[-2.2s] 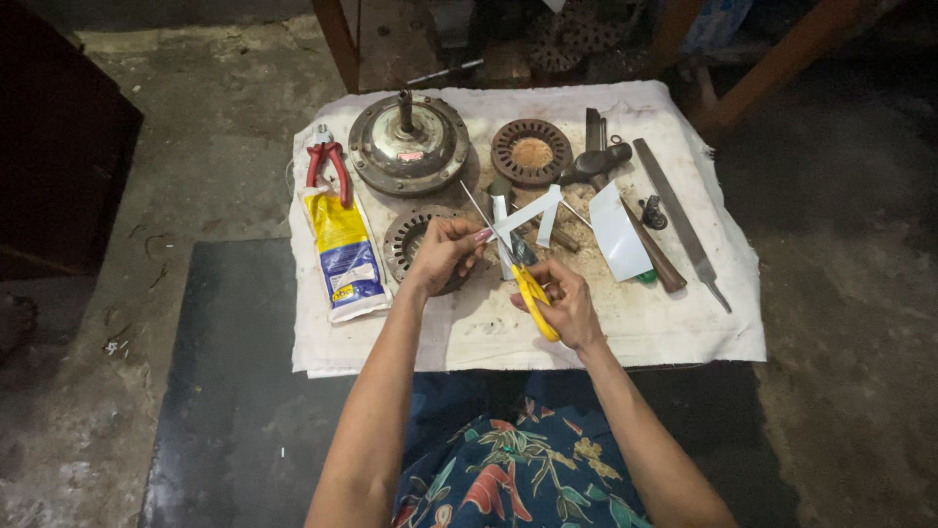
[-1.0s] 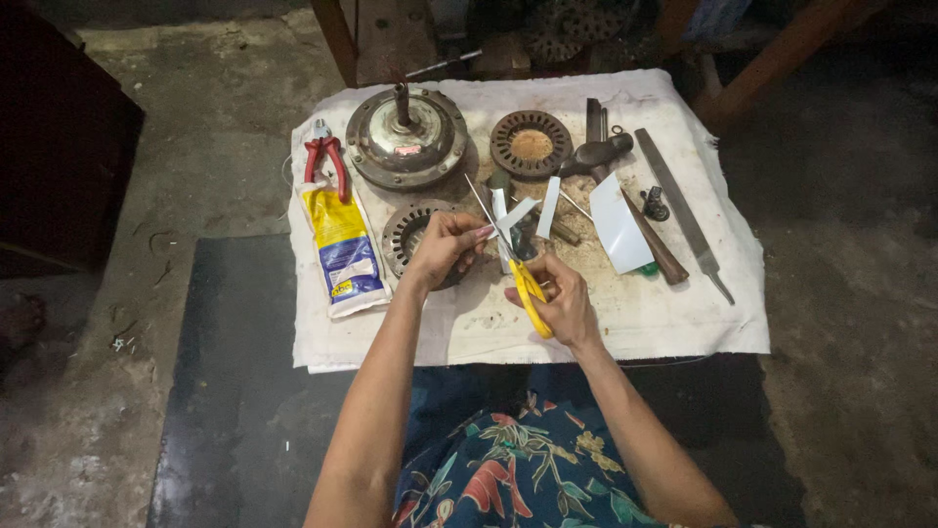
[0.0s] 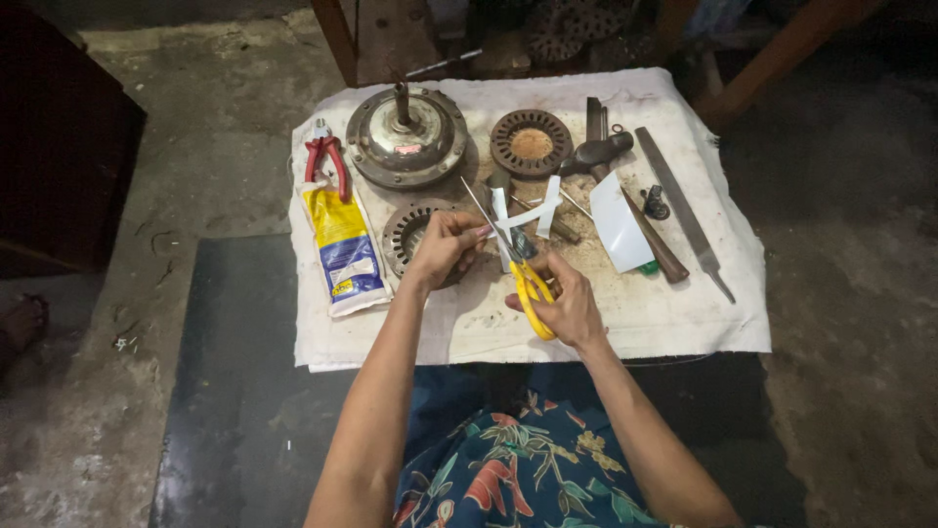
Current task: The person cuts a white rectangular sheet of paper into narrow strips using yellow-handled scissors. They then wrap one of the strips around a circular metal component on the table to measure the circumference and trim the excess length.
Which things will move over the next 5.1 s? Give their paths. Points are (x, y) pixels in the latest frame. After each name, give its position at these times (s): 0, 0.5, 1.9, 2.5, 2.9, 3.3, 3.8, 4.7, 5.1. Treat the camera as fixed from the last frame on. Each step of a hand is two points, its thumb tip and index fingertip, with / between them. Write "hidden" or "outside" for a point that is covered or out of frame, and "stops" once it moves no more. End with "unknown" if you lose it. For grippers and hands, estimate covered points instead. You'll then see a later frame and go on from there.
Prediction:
curved white paper strip: (526, 216) (515, 206) (499, 211) (502, 188) (513, 195) (522, 201) (527, 194) (517, 215) (524, 217)
left hand: (485, 231)/(492, 233) (488, 232)/(493, 236) (490, 235)/(495, 235) (487, 226)/(492, 227) (483, 224)/(490, 226) (481, 226)/(488, 227) (485, 227)/(489, 232) (489, 232)/(496, 230) (475, 212)/(479, 214)
right hand: (508, 301)/(526, 276) (517, 293)/(520, 275) (537, 284)/(537, 274) (513, 300)/(529, 257) (503, 311)/(530, 252) (514, 308)/(531, 254) (522, 299)/(530, 258) (525, 290)/(527, 263) (535, 298)/(541, 263)

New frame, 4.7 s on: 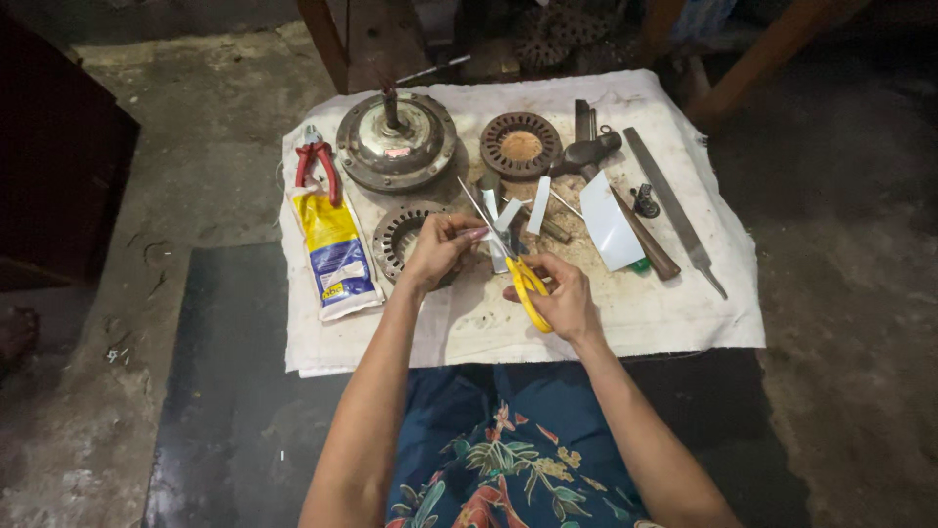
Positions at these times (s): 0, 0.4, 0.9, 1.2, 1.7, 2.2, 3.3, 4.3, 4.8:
curved white paper strip: (507, 216) (513, 217) (513, 217) (513, 217) (517, 204) hidden (532, 193) stops
white paper strip: (538, 205) (538, 205) (538, 205) (538, 205) (543, 182) (524, 202) stops
left hand: (481, 234)/(487, 231) (466, 214)/(470, 216) (471, 220)/(470, 223) (468, 220)/(470, 220) (469, 220)/(470, 223) (479, 211)/(475, 215) (499, 220)/(492, 195) (504, 215)/(506, 216) (502, 214)/(500, 218)
right hand: (517, 290)/(518, 263) (526, 297)/(532, 263) (532, 274)/(536, 256) (520, 229)/(533, 224) (506, 222)/(520, 206) (528, 204)/(533, 201) (523, 213)/(520, 229) (521, 217)/(516, 226) (532, 209)/(525, 210)

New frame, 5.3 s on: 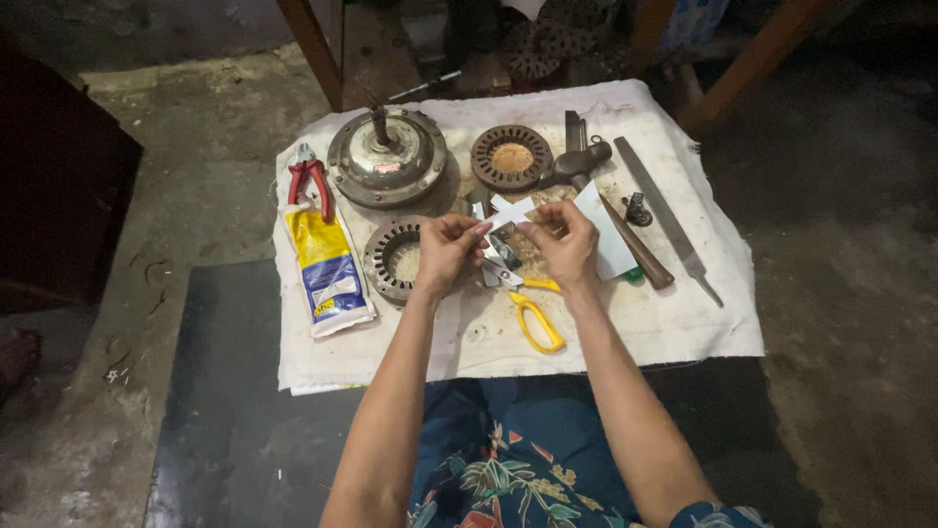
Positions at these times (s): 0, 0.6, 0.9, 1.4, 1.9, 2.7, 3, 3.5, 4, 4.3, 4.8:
yellow-handled scissors: (520, 290) (518, 290) (519, 290) (528, 294) (518, 287) (530, 273) (516, 291) (533, 297) (563, 287) (542, 274) (534, 262)
curved white paper strip: (504, 207) (527, 238) stops
white paper strip: (507, 214) (501, 210) (491, 200) (492, 200) (490, 199) (492, 200) (493, 200) (498, 200) (495, 198) (511, 216) (502, 220)
right hand: (522, 230)/(537, 219) (532, 328)/(540, 287) (532, 327)/(537, 278) (546, 307)/(557, 280) (563, 274)/(560, 277) (550, 292)/(549, 273) (516, 330)/(533, 303) (552, 331)/(546, 296) (579, 331)/(572, 294) (557, 300)/(550, 282) (549, 286)/(547, 289)

